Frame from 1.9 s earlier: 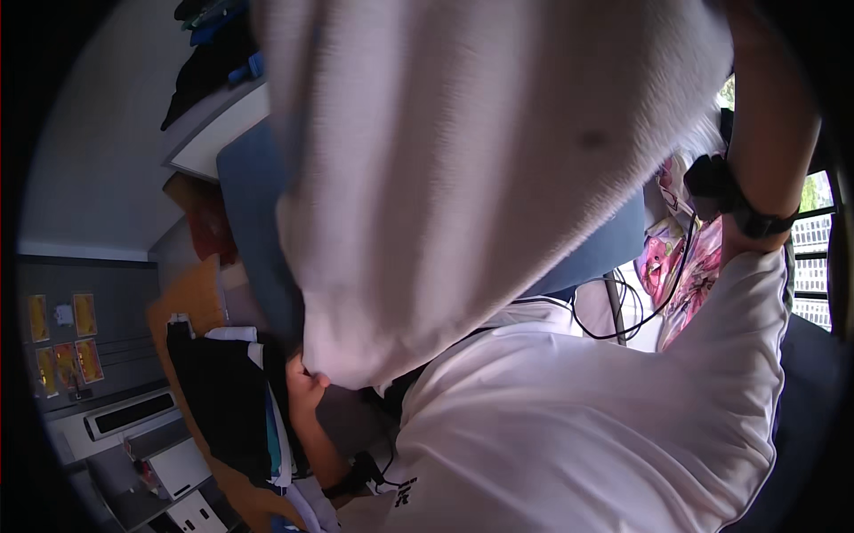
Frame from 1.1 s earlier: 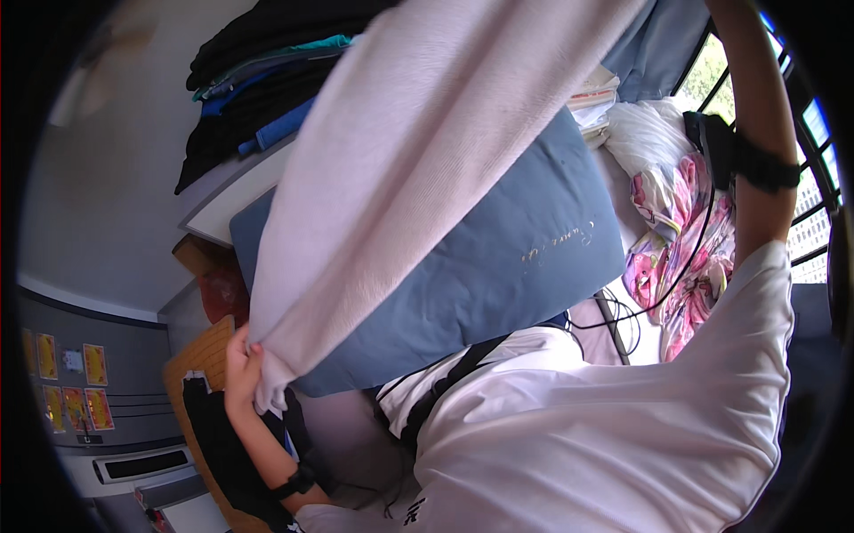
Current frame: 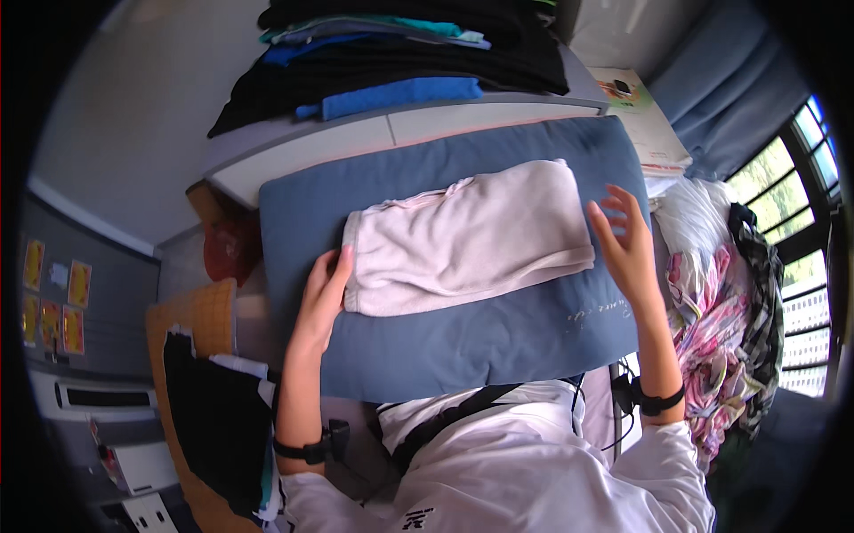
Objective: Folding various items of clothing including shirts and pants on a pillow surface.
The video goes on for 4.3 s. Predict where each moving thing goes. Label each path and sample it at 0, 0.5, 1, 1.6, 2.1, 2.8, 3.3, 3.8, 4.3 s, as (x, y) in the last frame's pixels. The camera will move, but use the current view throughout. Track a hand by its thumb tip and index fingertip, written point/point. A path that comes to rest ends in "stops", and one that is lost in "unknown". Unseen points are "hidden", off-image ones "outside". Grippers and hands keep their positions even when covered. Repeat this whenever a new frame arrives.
pale pink fleece garment: (467, 240) (423, 246) (223, 420) (228, 403) stops
black sweatpants: (367, 8) (367, 8) (367, 8) (367, 8) outside outside (553, 47) (160, 121) (116, 344)
left hand: (345, 251)/(347, 255) (334, 265)/(317, 239) (217, 494)/(215, 492) (278, 387)/(262, 376) outside/(260, 19) outside unknown
right hand: (591, 212)/(604, 195) (554, 224)/(546, 204) (526, 247)/(515, 223) (587, 216)/(586, 192) (591, 228)/(587, 211) (587, 212)/(586, 187) unknown

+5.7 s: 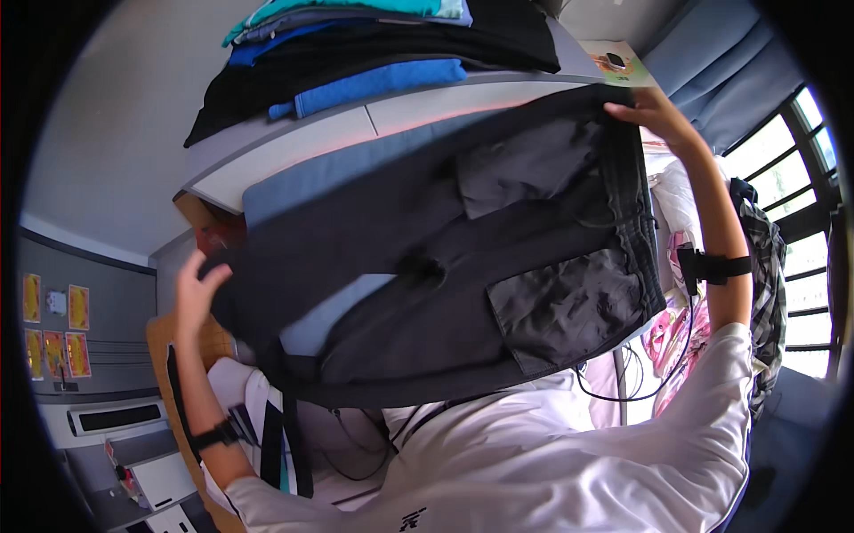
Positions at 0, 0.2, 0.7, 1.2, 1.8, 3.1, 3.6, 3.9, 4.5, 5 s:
black sweatpants: (454, 253) (454, 239) (457, 251) (455, 321) (441, 319) (457, 290) (541, 252) (418, 243) (390, 275) (177, 438)
left hand: (228, 272)/(220, 261) (195, 213)/(178, 217) (185, 240)/(170, 244) (250, 398)/(252, 396) (301, 409)/(288, 396) (231, 332)/(225, 311) (270, 315)/(274, 301) (235, 326)/(268, 303) (272, 307)/(277, 294) outside/(197, 521)
right hand: (608, 107)/(605, 93) (641, 87)/(637, 86) (624, 109)/(622, 79) (657, 303)/(661, 305) (686, 313)/(656, 311) (734, 228)/(721, 215) (739, 178)/(753, 117) (366, 363)/(348, 319) (521, 254)/(515, 225) (178, 349)/(190, 338)

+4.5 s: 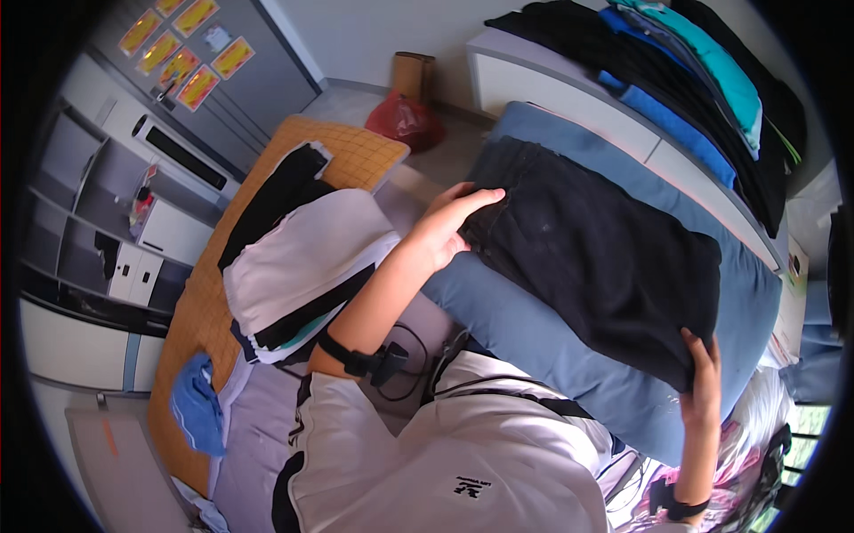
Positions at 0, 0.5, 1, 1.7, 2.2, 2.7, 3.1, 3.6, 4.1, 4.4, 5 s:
black sweatpants: (594, 260) (280, 196) (283, 236) stops
teal T-shirt: (714, 67) (714, 67) (714, 67) (714, 67) (714, 67) (710, 58) (713, 57) (763, 203) (786, 244) (688, 233) (674, 366)
left hand: (494, 193)/(489, 189) (173, 298)/(185, 283) (225, 280)/(198, 275) (294, 235)/(275, 219) (373, 177)/(369, 160) (627, 3)/outside outside unknown
right hand: (687, 327)/(687, 308) (385, 135)/(389, 142) (487, 162)/(484, 160) (712, 314)/(726, 291) (699, 316)/(719, 294) (700, 320)/(715, 303) (700, 319)/(714, 303) (722, 324)/(759, 216) unknown

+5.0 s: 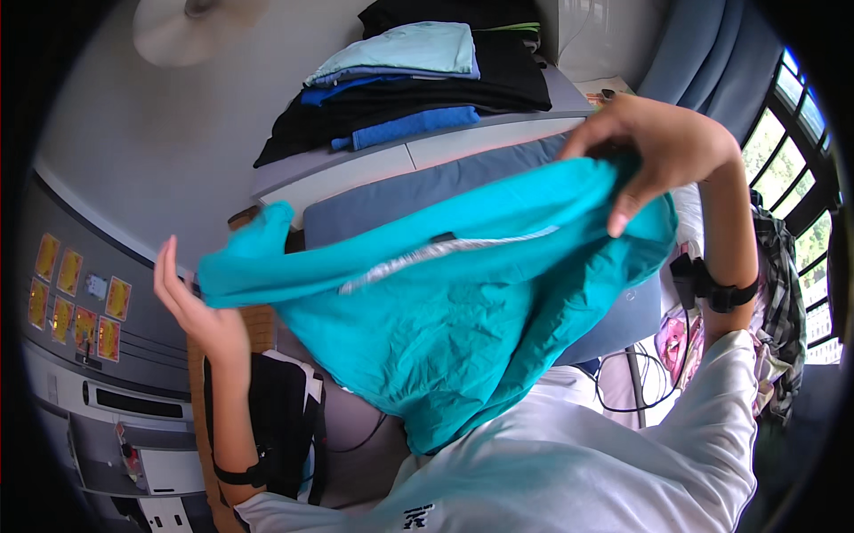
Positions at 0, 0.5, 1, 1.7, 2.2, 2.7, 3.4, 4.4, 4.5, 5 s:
teal T-shirt: (447, 306) (468, 258) (485, 269) (490, 281) (485, 274) (481, 307) (484, 318) (498, 326) (514, 355) (500, 286)
left hand: (213, 271)/(194, 264) (166, 220)/(178, 198) (332, 223)/(328, 225) (304, 234)/(304, 238) (317, 183)/(318, 170) (432, 450)/(415, 414) (413, 423)/(408, 418) (384, 442)/(387, 434) (362, 453)/(363, 449) (319, 244)/(326, 256)
right hand: (604, 228)/(562, 176) (732, 63)/(724, 49) (600, 166)/(608, 161) (663, 232)/(663, 229) (553, 137)/(541, 125) (565, 416)/(550, 395) (600, 389)/(587, 398) (652, 391)/(650, 384) (685, 395)/(693, 396) (674, 181)/(668, 156)

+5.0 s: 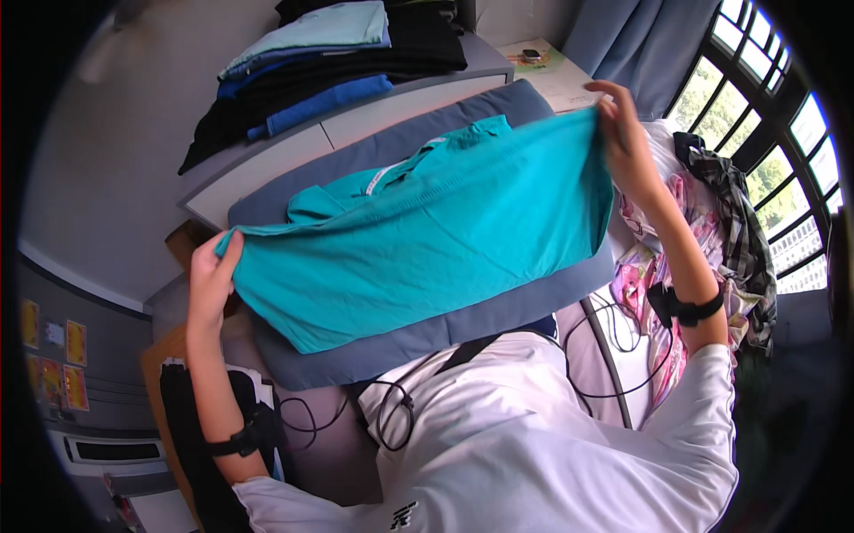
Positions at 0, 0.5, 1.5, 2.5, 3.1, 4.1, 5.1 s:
teal T-shirt: (427, 247) (419, 207) (474, 236) (523, 177) (498, 193) (219, 466) (201, 448)
left hand: (237, 235)/(248, 248) (299, 275)/(282, 269) (375, 322)/(405, 301) (432, 175)/(420, 194) (465, 182)/(438, 175) (236, 464)/(243, 470) (267, 415)/(233, 390)
right hand: (604, 117)/(595, 92) (517, 263)/(502, 211) (465, 354)/(445, 338) (616, 208)/(630, 196) (592, 164)/(586, 162) (541, 177)/(536, 178) (541, 176)/(540, 179)

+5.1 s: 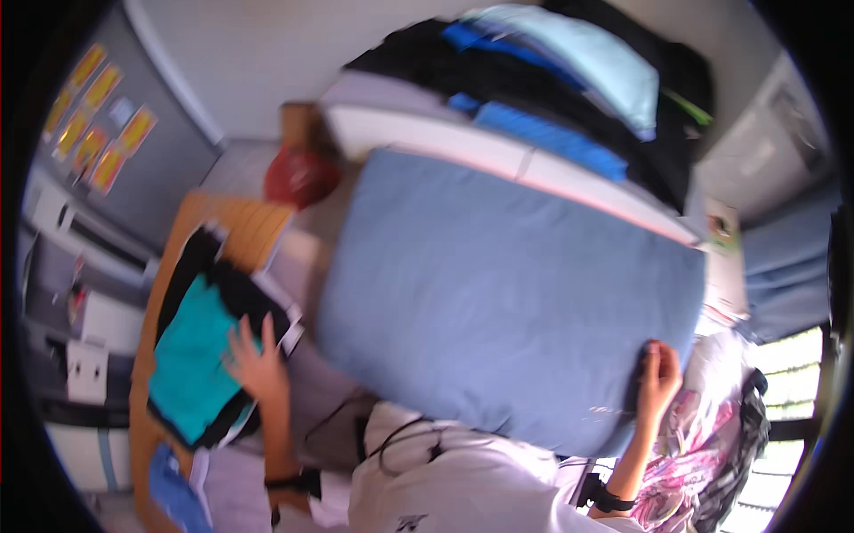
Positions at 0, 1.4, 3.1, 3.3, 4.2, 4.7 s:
mint T-shirt with navy trim: (580, 56) (580, 50) (494, 346) (488, 355) (561, 354) (520, 359)
left hand: (277, 351)/(263, 315) (308, 281)/(298, 262) (402, 257)/(425, 250) (385, 255)/(407, 260) (393, 214)/(372, 161) (426, 186)/(412, 180)
right hand: (655, 348)/(652, 347) (638, 125)/(642, 115) (562, 364)/(586, 314) (574, 402)/(573, 379) (683, 357)/(698, 261) (694, 282)/(694, 270)

